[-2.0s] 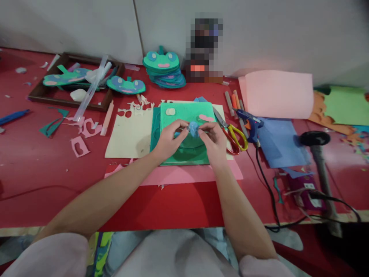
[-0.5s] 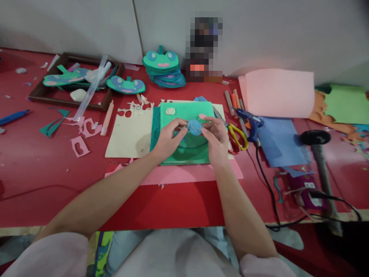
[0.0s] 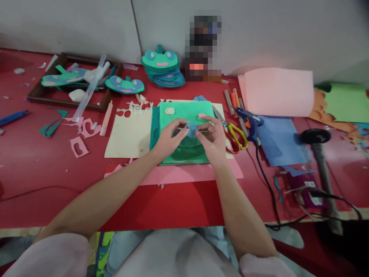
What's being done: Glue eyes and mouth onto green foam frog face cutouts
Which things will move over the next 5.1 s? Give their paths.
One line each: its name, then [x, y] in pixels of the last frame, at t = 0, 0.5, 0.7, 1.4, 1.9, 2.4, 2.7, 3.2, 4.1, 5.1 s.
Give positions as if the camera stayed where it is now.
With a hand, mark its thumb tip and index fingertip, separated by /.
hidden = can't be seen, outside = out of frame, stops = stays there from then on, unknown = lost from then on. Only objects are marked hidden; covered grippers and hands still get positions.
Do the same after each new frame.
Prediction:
blue foam eye patch: [192, 129] [189, 129] [189, 129] [190, 131] [190, 131] [192, 126] [192, 127] [188, 126] [202, 119] [200, 132]
left hand: [189, 128]/[191, 127] [189, 133]/[190, 130] [189, 132]/[190, 130] [188, 132]/[189, 129] [187, 131]/[188, 129] [181, 120]/[187, 124] [185, 123]/[185, 126] [181, 122]/[181, 125] [185, 123]/[187, 129] [192, 146]/[198, 136]
right hand: [197, 132]/[203, 118] [193, 134]/[200, 117] [193, 134]/[200, 118] [196, 132]/[198, 121] [197, 131]/[197, 122] [200, 129]/[198, 129] [202, 126]/[198, 126] [191, 134]/[193, 134] [208, 123]/[210, 127] [203, 135]/[209, 139]

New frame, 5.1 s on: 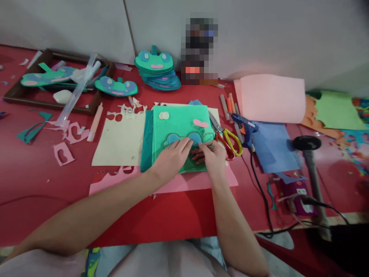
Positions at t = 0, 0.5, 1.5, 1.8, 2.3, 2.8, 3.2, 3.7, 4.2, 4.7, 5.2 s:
left hand: [186, 153]/[193, 142] [186, 155]/[194, 143] [190, 156]/[194, 142] [192, 153]/[195, 142] [168, 130]/[173, 123] [172, 137]/[168, 136] [167, 128]/[166, 131] [174, 133]/[169, 139] stops
right hand: [198, 142]/[204, 146] [196, 143]/[202, 146] [198, 141]/[202, 144] [200, 138]/[203, 141] [200, 138]/[203, 139] [202, 131]/[203, 143] [200, 135]/[203, 149] [192, 135]/[192, 141] [193, 135]/[192, 141] [193, 135]/[198, 145] [195, 134]/[204, 146]

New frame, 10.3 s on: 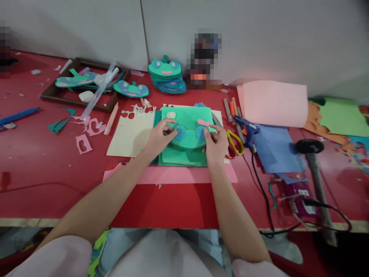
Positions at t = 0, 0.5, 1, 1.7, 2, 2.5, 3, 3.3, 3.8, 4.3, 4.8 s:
cream foam eye circle: [169, 115] [169, 115] [169, 115] [188, 133] [186, 133] [178, 136] stops
cream foam eye circle: [173, 115] [173, 115] [172, 115] [192, 133] [192, 132] [198, 130] [195, 131] [195, 131] [198, 131] [195, 136] [194, 137]
left hand: [177, 131]/[176, 124] [168, 126]/[169, 122] [169, 114]/[167, 113] [186, 132]/[184, 133] [184, 135]/[182, 136] [179, 137]/[177, 135] [175, 132]/[172, 134] [173, 132]/[171, 134] [174, 133]/[172, 134] stops
right hand: [208, 129]/[210, 126] [199, 135]/[203, 129] [233, 138]/[230, 139] [203, 129]/[193, 134] [196, 131]/[196, 127] [201, 129]/[200, 129] [198, 131]/[198, 131] [198, 132]/[198, 131] [204, 129]/[201, 131] [198, 134]/[197, 135] [194, 135]/[197, 134]

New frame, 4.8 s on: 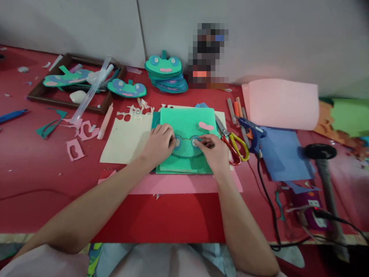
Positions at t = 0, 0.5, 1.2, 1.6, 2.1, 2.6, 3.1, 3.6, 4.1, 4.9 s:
blue hot glue gun: [254, 130] [254, 130] [254, 130] [252, 130] [260, 124] [220, 132] [215, 131] [205, 133] stops
left hand: [174, 138]/[174, 140] [173, 135]/[173, 138] [170, 133]/[172, 133] [171, 133]/[173, 133] [176, 138]/[177, 136] [171, 146]/[176, 143] [174, 136]/[173, 136] stops
right hand: [196, 140]/[199, 138] [197, 140]/[196, 141] [270, 142]/[265, 144] [252, 132]/[253, 138] [262, 134]/[258, 135] [210, 141]/[225, 134] [213, 141]/[224, 133] [207, 143]/[216, 135] [206, 143]/[213, 135] [209, 144]/[212, 136]

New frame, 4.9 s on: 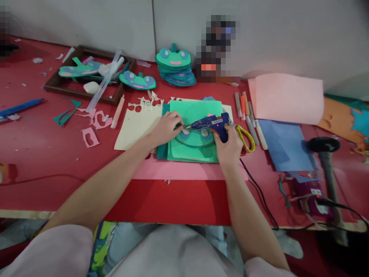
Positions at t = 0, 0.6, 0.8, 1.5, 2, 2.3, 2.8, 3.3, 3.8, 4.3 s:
right hand: [217, 134]/[220, 127] [217, 135]/[221, 128] [218, 136]/[221, 129] [220, 136]/[224, 129] [219, 135]/[223, 127] [213, 135]/[223, 126] [212, 134]/[223, 126] [208, 134]/[223, 126] [214, 135]/[221, 126] [217, 135]/[220, 126]

